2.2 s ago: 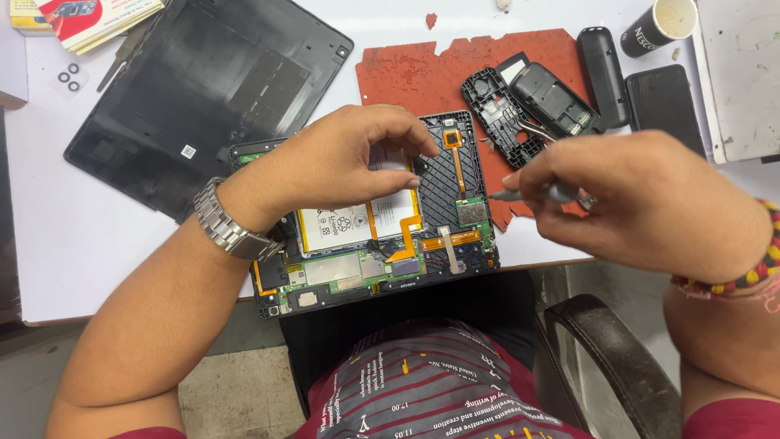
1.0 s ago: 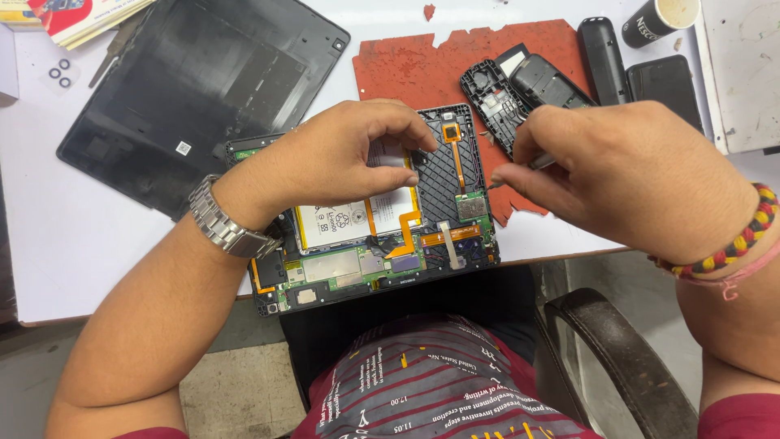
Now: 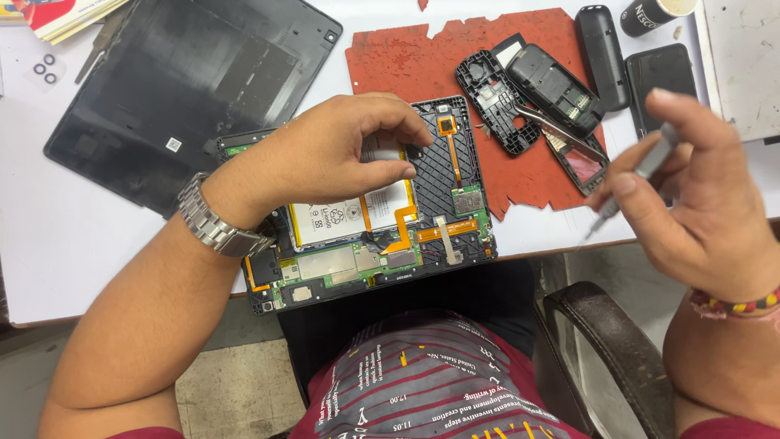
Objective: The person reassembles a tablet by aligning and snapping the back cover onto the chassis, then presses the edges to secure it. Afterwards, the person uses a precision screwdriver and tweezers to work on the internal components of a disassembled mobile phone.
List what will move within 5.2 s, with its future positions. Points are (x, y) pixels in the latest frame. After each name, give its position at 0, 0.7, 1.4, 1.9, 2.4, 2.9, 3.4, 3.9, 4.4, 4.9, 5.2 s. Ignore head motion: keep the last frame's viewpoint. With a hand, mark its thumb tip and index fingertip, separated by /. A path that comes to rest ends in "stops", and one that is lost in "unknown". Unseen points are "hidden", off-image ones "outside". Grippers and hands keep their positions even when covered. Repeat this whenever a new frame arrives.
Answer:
black tablet back cover: (193, 89) (193, 89) (193, 89) (193, 89) (196, 78) (200, 56) (204, 49) (201, 30) (188, 32) (298, 112) (297, 142)
silver precision screwdriver: (636, 178) (551, 265) (530, 248) (534, 239) (535, 233) (536, 232) (537, 235) (536, 234) (539, 229) (544, 224) (555, 208)
left hand: (406, 170)/(425, 141) (407, 176)/(418, 144) (158, 209)/(129, 180) (49, 213)/(28, 171) outside outside outside (62, 61)/(45, 4) (44, 59)/outside (155, 177)/(139, 200) (198, 244)/(202, 252)
right hand: (623, 185)/(661, 104) (529, 287)/(509, 225) (514, 266)/(497, 225) (514, 255)/(500, 216) (513, 248)/(502, 214) (511, 244)/(502, 213) (508, 245)/(500, 217) (506, 242)/(500, 215) (509, 237)/(507, 208) (513, 231)/(512, 203) (519, 216)/(517, 194)

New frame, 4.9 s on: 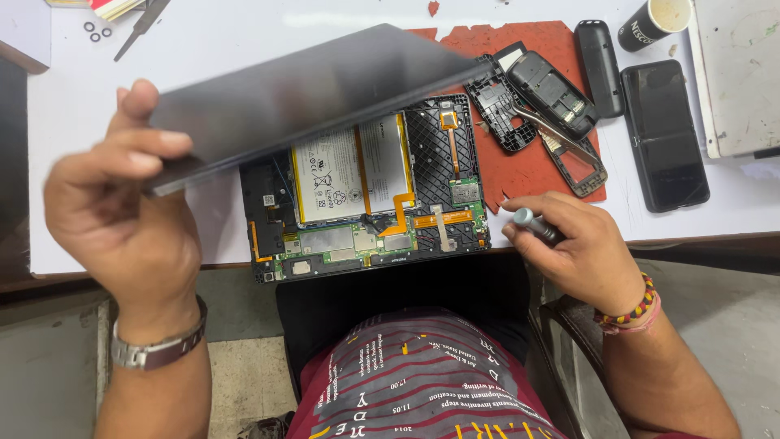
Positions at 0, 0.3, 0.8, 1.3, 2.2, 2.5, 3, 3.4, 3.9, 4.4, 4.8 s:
black tablet back cover: (311, 100) (307, 128) (322, 124) (304, 128) (361, 180) (364, 188) (366, 191) (368, 184) (301, 219) (448, 112) (548, 90)
silver precision screwdriver: (540, 227) (552, 213) (555, 184) (539, 175) stops
left hand: (175, 150)/(158, 168) (208, 217)/(211, 222) (224, 215)/(231, 202) (225, 225)/(212, 207) (295, 291)/(246, 191) (313, 290)/(246, 189) (322, 290)/(274, 207) (295, 300)/(272, 242) (208, 294)/(165, 251) (217, 253)/(210, 193) (282, 264)/(284, 206)
right hand: (510, 233)/(510, 206) (517, 220)/(516, 199) (533, 183)/(538, 153) (518, 172)/(528, 147) (491, 197)/(497, 149) (483, 202)/(487, 163) (477, 203)/(480, 169) (493, 223)/(494, 189) (439, 292)/(441, 238) (546, 217)/(549, 137) (525, 221)/(537, 156)

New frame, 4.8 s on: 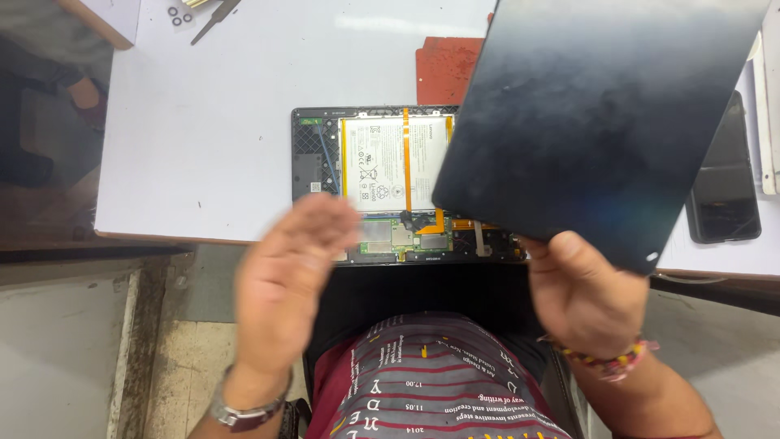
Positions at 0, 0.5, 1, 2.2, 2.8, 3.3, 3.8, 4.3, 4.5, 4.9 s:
black tablet back cover: (597, 110) (487, 154) (420, 174) (420, 174) (410, 184) (399, 190) (398, 214) (423, 230) (425, 233) (415, 257)
tablet chassis with battery and circuit boards: (414, 185) (414, 185) (414, 185) (414, 185) (414, 185) (399, 195) (399, 214) (421, 233) (421, 236) (409, 250)
left hand: (318, 250)/(325, 194) (292, 197)/(293, 172) (264, 109)/(253, 72) (297, 175)/(276, 124) (302, 189)/(279, 136) (262, 160)/(274, 124) (311, 209)/(319, 172) (340, 215)/(351, 186) (344, 219)/(353, 188) (327, 281)/(332, 239)
right hand: (562, 236)/(581, 172) (539, 244)/(530, 193) (558, 234)/(542, 211) (544, 224)/(538, 207) (526, 228)/(533, 199) (521, 231)/(522, 197) (530, 228)/(532, 196) (430, 245)/(399, 236) (470, 87)/(472, 43) (560, 196)/(575, 150)

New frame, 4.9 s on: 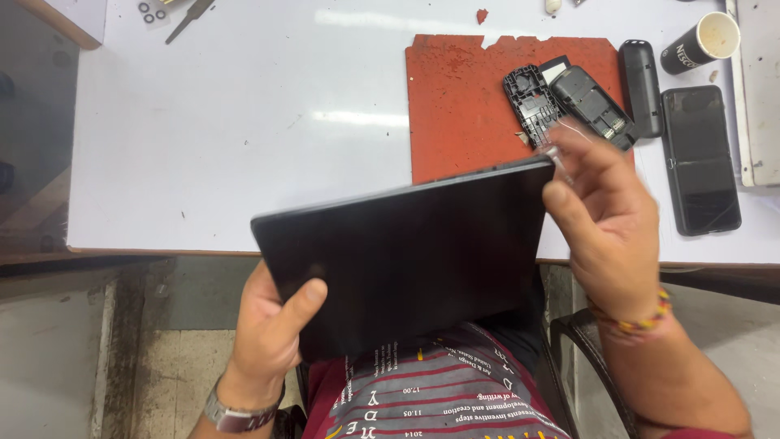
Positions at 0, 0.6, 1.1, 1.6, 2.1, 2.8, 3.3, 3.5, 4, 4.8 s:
black tablet back cover: (408, 259) (426, 319) (424, 324) (425, 336) (434, 353) (430, 342) (442, 282) (521, 275) (491, 318) (475, 336)
tablet chassis with battery and circuit boards: (408, 256) (424, 313) (424, 319) (426, 333) (434, 349) (430, 339) (443, 279) (519, 272) (492, 316) (475, 334)
left hand: (319, 287)/(322, 243) (328, 344)/(339, 311) (335, 348)/(347, 322) (334, 329)/(357, 308) (369, 348)/(392, 327) (336, 317)/(365, 302) (294, 298)/(331, 274) (367, 325)/(393, 296) (456, 259)/(468, 239) (452, 305)/(456, 287)
right hand: (551, 193)/(565, 147) (563, 259)/(563, 228) (556, 258)/(558, 228) (568, 278)/(550, 265) (522, 326)/(511, 309) (506, 306)/(501, 297) (570, 244)/(559, 222) (641, 233)/(616, 205) (522, 263)/(500, 245) (594, 271)/(568, 260)

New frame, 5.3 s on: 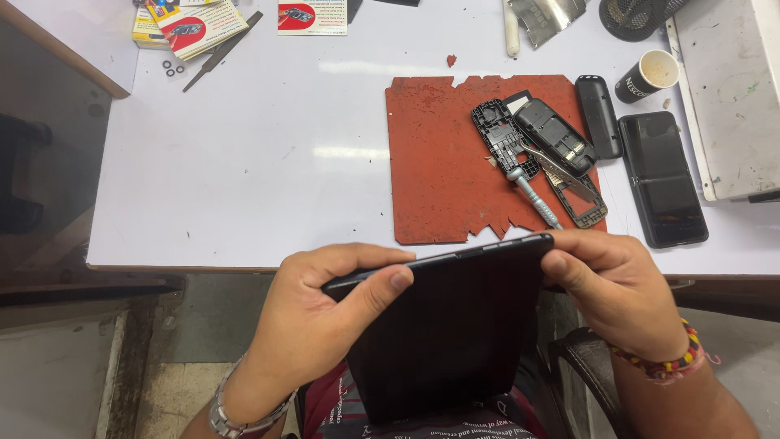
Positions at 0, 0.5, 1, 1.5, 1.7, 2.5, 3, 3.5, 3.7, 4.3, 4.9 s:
black tablet back cover: (441, 327) (440, 312) (433, 311) (437, 312) (434, 312) (431, 306) (433, 307) (446, 327) (446, 324) (453, 324) (456, 326)
tablet chassis with battery and circuit boards: (441, 324) (440, 309) (433, 309) (437, 310) (434, 310) (431, 304) (433, 304) (446, 324) (446, 322) (452, 321) (456, 323)
left hand: (405, 280)/(408, 264) (403, 250)/(406, 225) (400, 253)/(397, 229) (403, 255)/(402, 230) (405, 254)/(404, 229) (401, 255)/(400, 228) (403, 255)/(401, 227) (429, 285)/(428, 249) (422, 284)/(426, 247) (415, 256)/(432, 242) (422, 257)/(439, 245)
right hand: (555, 261)/(527, 248) (535, 251)/(513, 248) (639, 152)/(666, 135) (625, 175)/(693, 148) (624, 174)/(695, 147) (711, 154)/(765, 128) (713, 148)/(730, 124) (526, 264)/(522, 224) (521, 266)/(519, 220) (506, 277)/(520, 221) (512, 296)/(543, 227)

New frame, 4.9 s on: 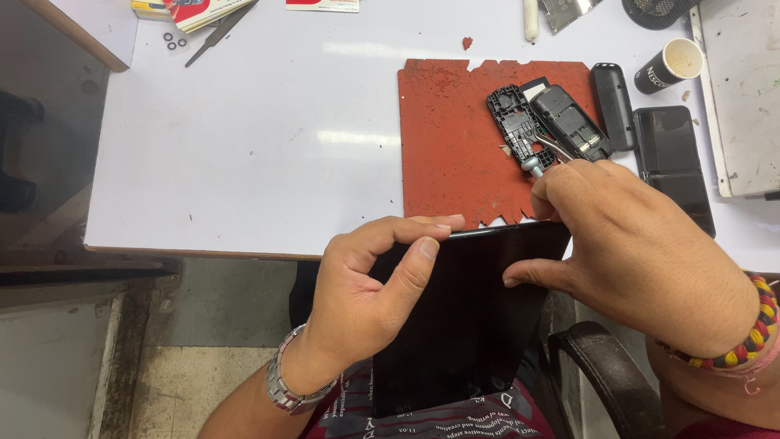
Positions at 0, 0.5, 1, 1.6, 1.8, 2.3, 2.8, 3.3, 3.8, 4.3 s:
black tablet back cover: (463, 317) (452, 308) (457, 318) (452, 309) (449, 310) (451, 309) (475, 330) (498, 355) (510, 360) (512, 365)
tablet chassis with battery and circuit boards: (463, 315) (452, 306) (457, 309) (450, 301) (448, 302) (450, 300) (473, 307) (496, 320) (506, 331) (504, 335)
small thin black button strip: hidden hidden hidden hidden outside outside (759, 205) (617, 267) (605, 282) (591, 310)
left hand: (432, 247)/(450, 235) (418, 236)/(435, 223) (421, 236)/(437, 226) (410, 231)/(413, 227) (406, 230)/(410, 229) (405, 234)/(411, 229) (432, 300)/(431, 283) (451, 335)/(449, 317) (456, 364)/(447, 344) (462, 374)/(457, 351)
right hand: (519, 288)/(553, 219) (503, 273)/(537, 203) (514, 286)/(532, 226) (754, 182)/(770, 180) outside outside outside (640, 290)/(646, 269) (614, 295)/(631, 271) (596, 316)/(617, 280)

